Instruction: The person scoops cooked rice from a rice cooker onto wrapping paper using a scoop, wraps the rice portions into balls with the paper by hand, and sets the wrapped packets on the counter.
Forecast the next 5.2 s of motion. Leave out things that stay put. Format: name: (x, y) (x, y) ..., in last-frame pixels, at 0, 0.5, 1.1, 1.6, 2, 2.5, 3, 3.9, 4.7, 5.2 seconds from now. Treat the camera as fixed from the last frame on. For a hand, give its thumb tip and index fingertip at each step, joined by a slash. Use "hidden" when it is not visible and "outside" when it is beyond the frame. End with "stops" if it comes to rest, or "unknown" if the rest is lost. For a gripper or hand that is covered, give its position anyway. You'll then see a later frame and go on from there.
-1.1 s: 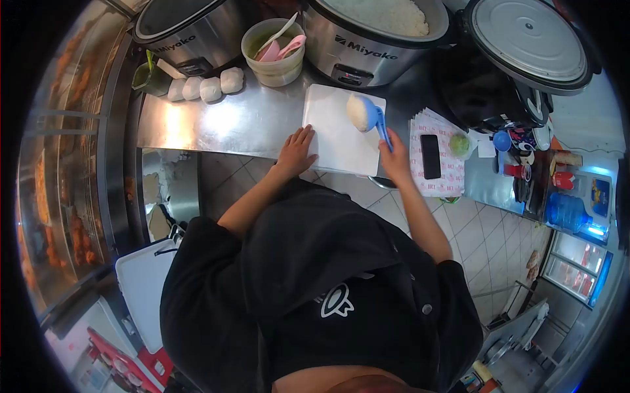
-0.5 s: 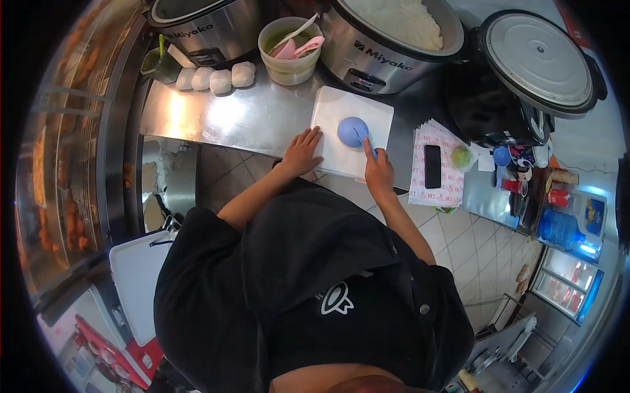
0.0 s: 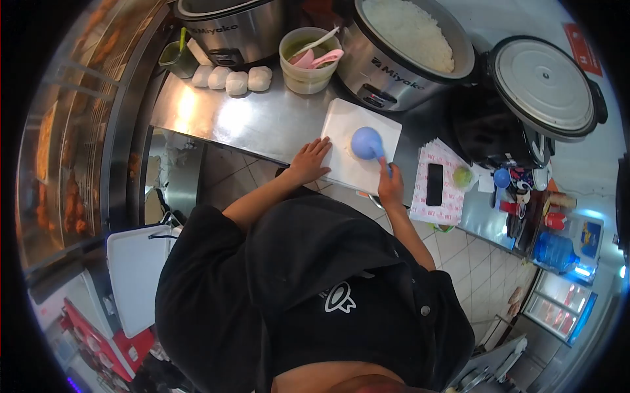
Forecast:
blue plastic rice scoop: (368, 145) (435, 49) stops
left hand: (327, 167)/(329, 140) (326, 164)/(329, 157) (337, 156)/(337, 150) (330, 161)/(332, 159) (338, 134)/(335, 134) (356, 171)/(363, 163) (360, 165)/(369, 150) stops
right hand: (385, 169)/(381, 152) (399, 148)/(404, 142) (371, 168)/(374, 167) (380, 186)/(379, 177) (387, 164)/(385, 170) (391, 135)/(394, 130) (389, 137)/(392, 129) (391, 135)/(398, 135) (388, 124)/(389, 125) (374, 139)/(375, 135)

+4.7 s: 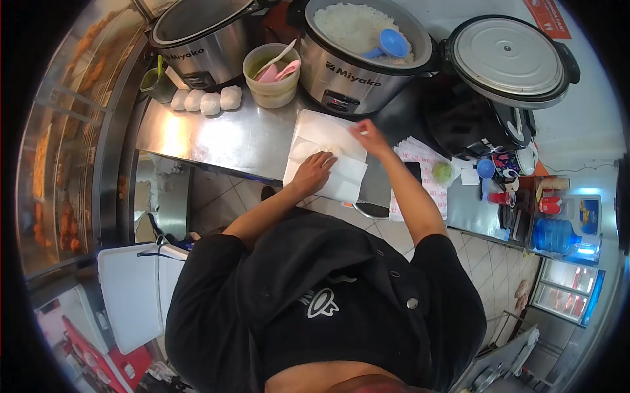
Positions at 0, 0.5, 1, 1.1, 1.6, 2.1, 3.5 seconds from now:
white wrapping paper sheet: (328, 147) (326, 151) (326, 154) (325, 154) (329, 158) (332, 157) (258, 138)
left hand: (328, 170)/(335, 156) (328, 169)/(335, 155) (330, 164)/(332, 153) (330, 163)/(332, 151) (310, 161)/(315, 148) (315, 153)/(316, 148) (245, 117)/(263, 124)
right hand: (354, 127)/(356, 128) (342, 143)/(343, 139) (336, 162)/(336, 153) (334, 164)/(333, 153) (346, 177)/(349, 168) (344, 166)/(346, 161) (273, 133)/(273, 121)

